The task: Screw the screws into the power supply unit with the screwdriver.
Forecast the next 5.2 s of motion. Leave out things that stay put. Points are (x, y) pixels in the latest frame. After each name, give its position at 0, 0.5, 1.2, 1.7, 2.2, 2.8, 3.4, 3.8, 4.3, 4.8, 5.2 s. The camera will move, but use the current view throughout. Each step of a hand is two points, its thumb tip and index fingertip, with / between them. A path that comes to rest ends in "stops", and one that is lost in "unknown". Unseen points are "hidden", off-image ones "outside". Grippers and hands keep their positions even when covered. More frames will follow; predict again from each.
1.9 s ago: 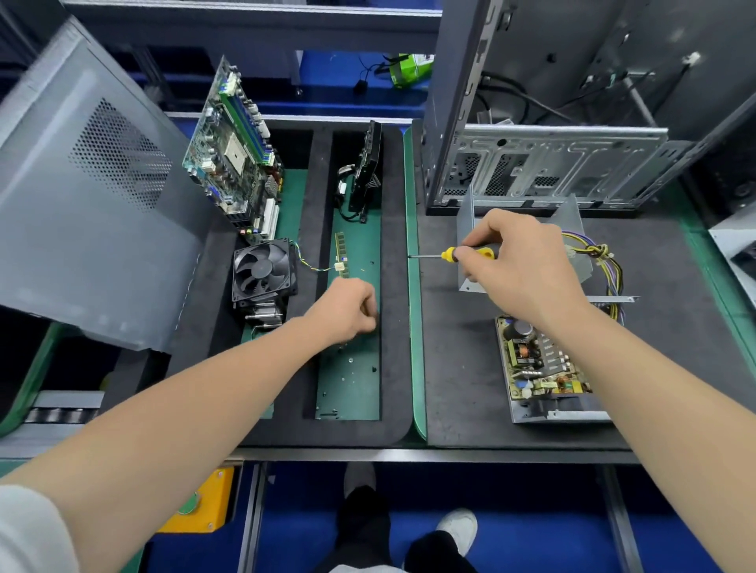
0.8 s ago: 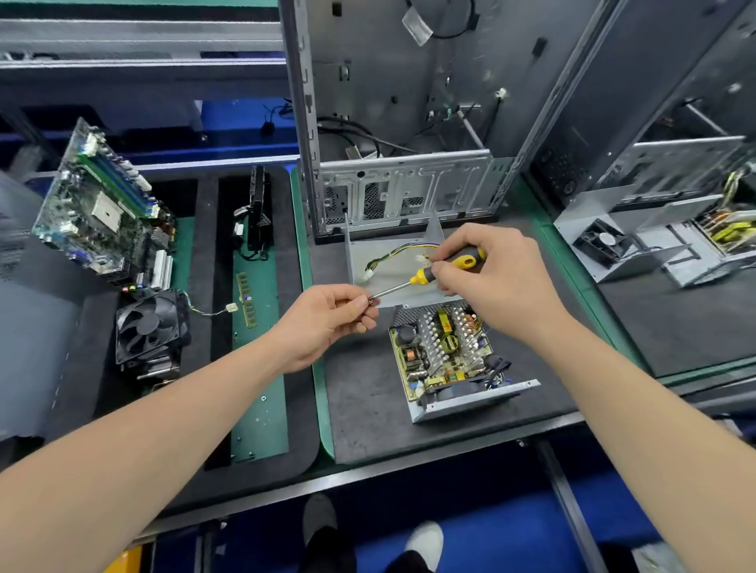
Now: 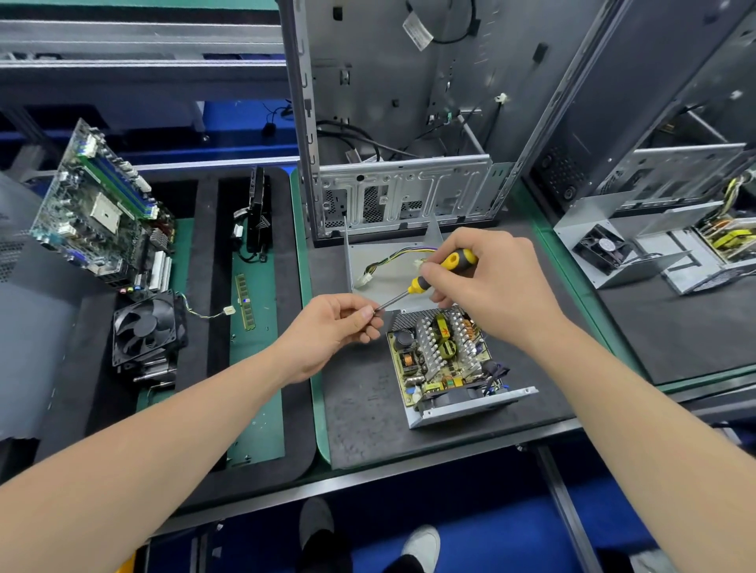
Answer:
yellow and black screwdriver: (421, 284) (429, 294) (405, 300) (402, 295) (401, 302) (403, 303) (400, 295) (399, 294) (397, 292) (396, 293) (382, 321)
small silver screw: (376, 310) (388, 323) (384, 336) (380, 337) (382, 335) (384, 337) (382, 336) (383, 337) (382, 336) (382, 335) hidden
left hand: (369, 313)/(380, 316) (362, 322)/(373, 310) (394, 344)/(388, 328) (382, 347)/(377, 335) (388, 341)/(384, 339) (391, 344)/(382, 332) (391, 343)/(386, 328) (391, 343)/(386, 329) (384, 342)/(380, 333) (383, 337)/(382, 336) (382, 340)/(383, 340)
right hand: (429, 266)/(435, 271) (433, 275)/(438, 284) (392, 293)/(403, 295) (389, 292)/(398, 295) (394, 285)/(403, 292) (396, 286)/(407, 291) (385, 286)/(394, 288) (384, 286)/(394, 290) (384, 288)/(393, 291) (381, 293)/(390, 292) (365, 302)/(396, 298)

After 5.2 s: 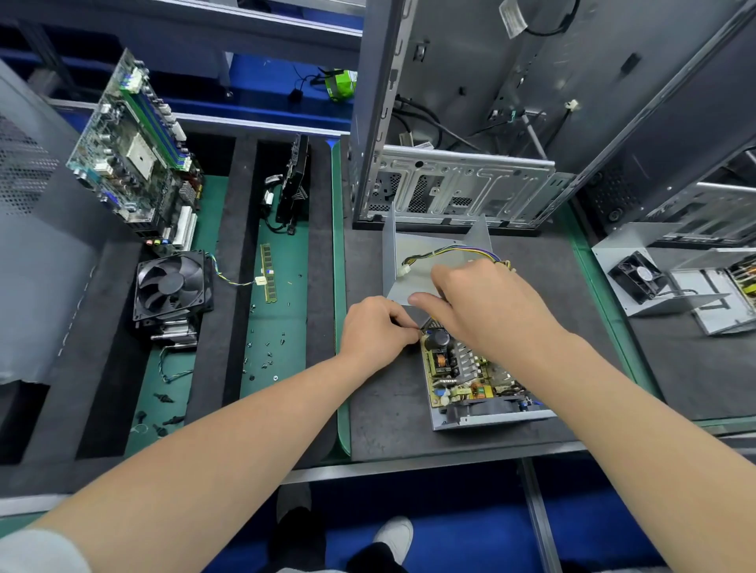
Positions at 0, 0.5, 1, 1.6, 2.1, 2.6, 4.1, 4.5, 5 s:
yellow and black screwdriver: (430, 319) (427, 322) (440, 302) (439, 312) (430, 317) (432, 320) (427, 323) (440, 305) (433, 315)
left hand: (414, 336)/(418, 336) (414, 335)/(419, 337) (417, 333)/(418, 332) (420, 333)/(425, 320) (411, 332)/(425, 324) (412, 334)/(425, 324) (414, 336)/(426, 324) (420, 332)/(428, 325) (427, 326)/(426, 321)
right hand: (416, 296)/(449, 297) (423, 295)/(439, 292) (432, 302)/(438, 293) (439, 287)/(460, 297) (434, 291)/(449, 297) (442, 322)/(449, 313) (440, 318)/(440, 310) (443, 312)/(437, 300) (424, 295)/(436, 286)

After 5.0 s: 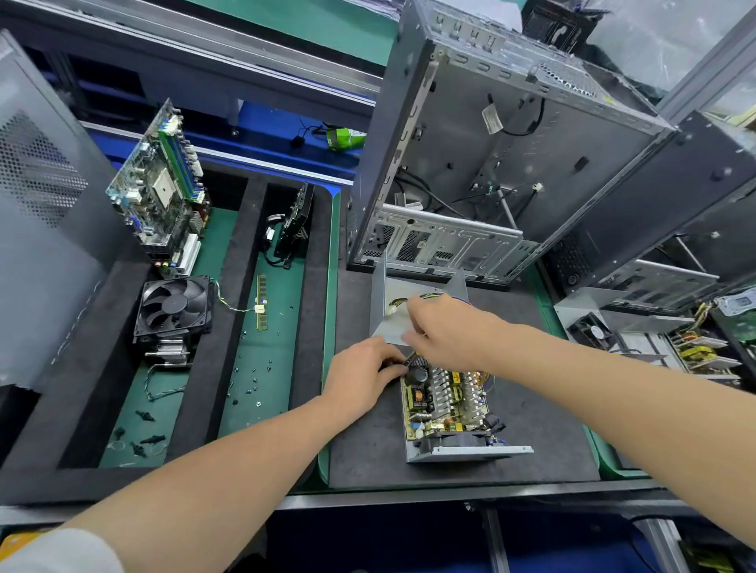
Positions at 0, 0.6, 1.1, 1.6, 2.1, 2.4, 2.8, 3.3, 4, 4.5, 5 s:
yellow and black screwdriver: (415, 352) (425, 356) (434, 352) (424, 350) (423, 353) (426, 348) (422, 347) (422, 348) (417, 352) (341, 291) (317, 320)
left hand: (408, 363)/(407, 358) (407, 360)/(405, 361) (407, 361)/(405, 361) (392, 357)/(403, 358) (393, 355)/(404, 356) (393, 355)/(404, 356) (393, 356)/(404, 357) (393, 355)/(404, 356) (393, 356)/(404, 357) (263, 339)/(285, 345) (218, 337)/(247, 331)
right hand: (408, 333)/(419, 327) (419, 336)/(432, 332) (436, 330)/(447, 348) (427, 344)/(443, 343) (423, 337)/(438, 339) (430, 353)/(429, 337) (413, 323)/(441, 332) (415, 337)/(429, 337) (412, 337)/(418, 325) (354, 283)/(365, 294) (318, 322)/(320, 313)

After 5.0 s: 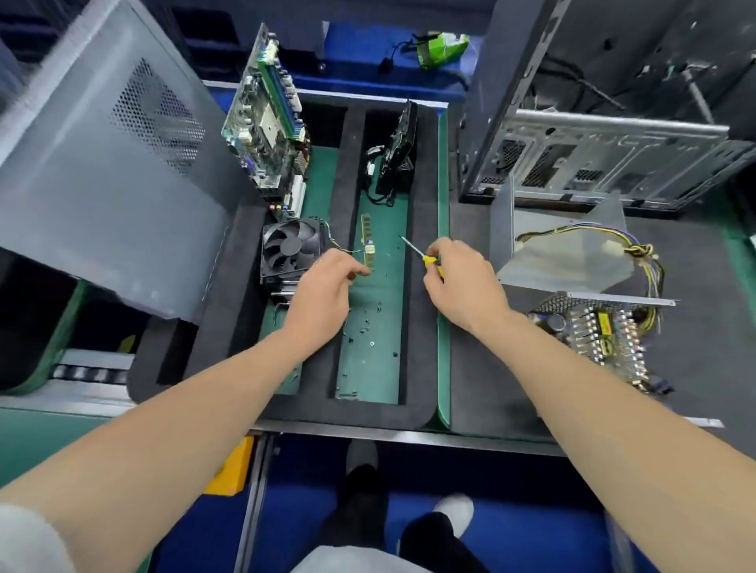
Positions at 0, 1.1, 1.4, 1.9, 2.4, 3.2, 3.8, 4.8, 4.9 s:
left hand: (333, 280)/(359, 274) (322, 292)/(357, 274) (325, 291)/(357, 275) (325, 291)/(359, 278) (328, 289)/(361, 278) (347, 360)/(352, 368) (343, 364)/(355, 363) (356, 366)/(361, 356) (357, 363)/(362, 355)

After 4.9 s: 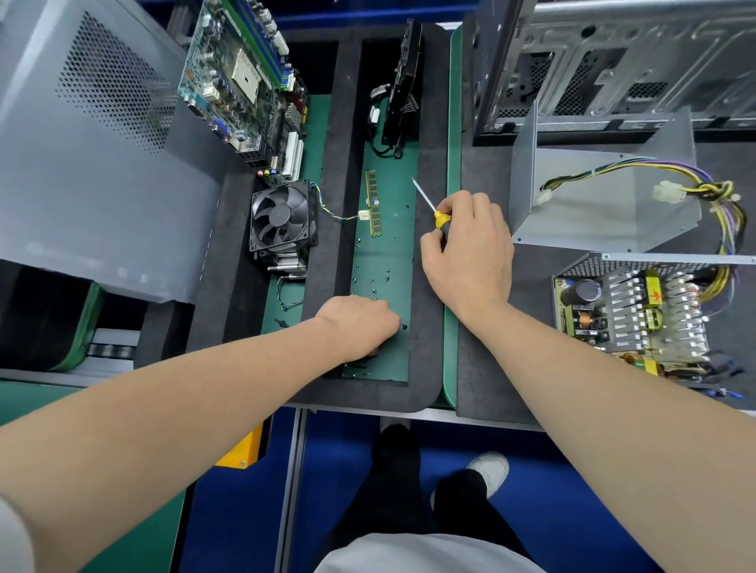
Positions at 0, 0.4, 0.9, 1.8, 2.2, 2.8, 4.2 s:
yellow and black screwdriver: (441, 219) (447, 212) (524, 189) outside outside outside (559, 213)
small silver screw: hidden hidden hidden (703, 160) outside outside hidden
left hand: (364, 337)/(369, 328) (393, 287)/(398, 288) (423, 135)/(445, 134) (687, 163)/(702, 174) outside outside (394, 264)/(401, 263)
right hand: (444, 234)/(448, 220) (446, 225)/(448, 213) (521, 202)/(506, 183) outside outside outside (558, 222)/(552, 214)

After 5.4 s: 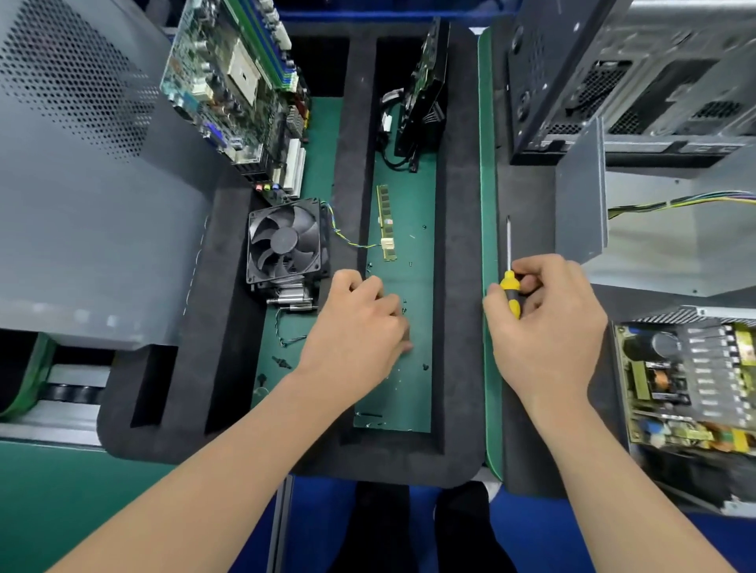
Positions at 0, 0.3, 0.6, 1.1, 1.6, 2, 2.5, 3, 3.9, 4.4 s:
yellow and black screwdriver: (510, 282) (511, 281) (511, 281) (509, 281) (509, 281) (510, 281) (512, 281) (542, 277) outside outside
left hand: (418, 338)/(395, 333) (335, 305)/(377, 275) (332, 281)/(363, 264) (326, 282)/(358, 268) (359, 304)/(367, 313) (367, 308)/(384, 319) (414, 304)/(410, 299) (410, 286)/(427, 257) outside outside
right hand: (499, 289)/(514, 276) (501, 288)/(514, 276) (500, 287)/(513, 278) (500, 287)/(514, 277) (501, 290)/(513, 279) (502, 290)/(514, 279) (503, 288)/(514, 271) (535, 287)/(529, 271) outside outside

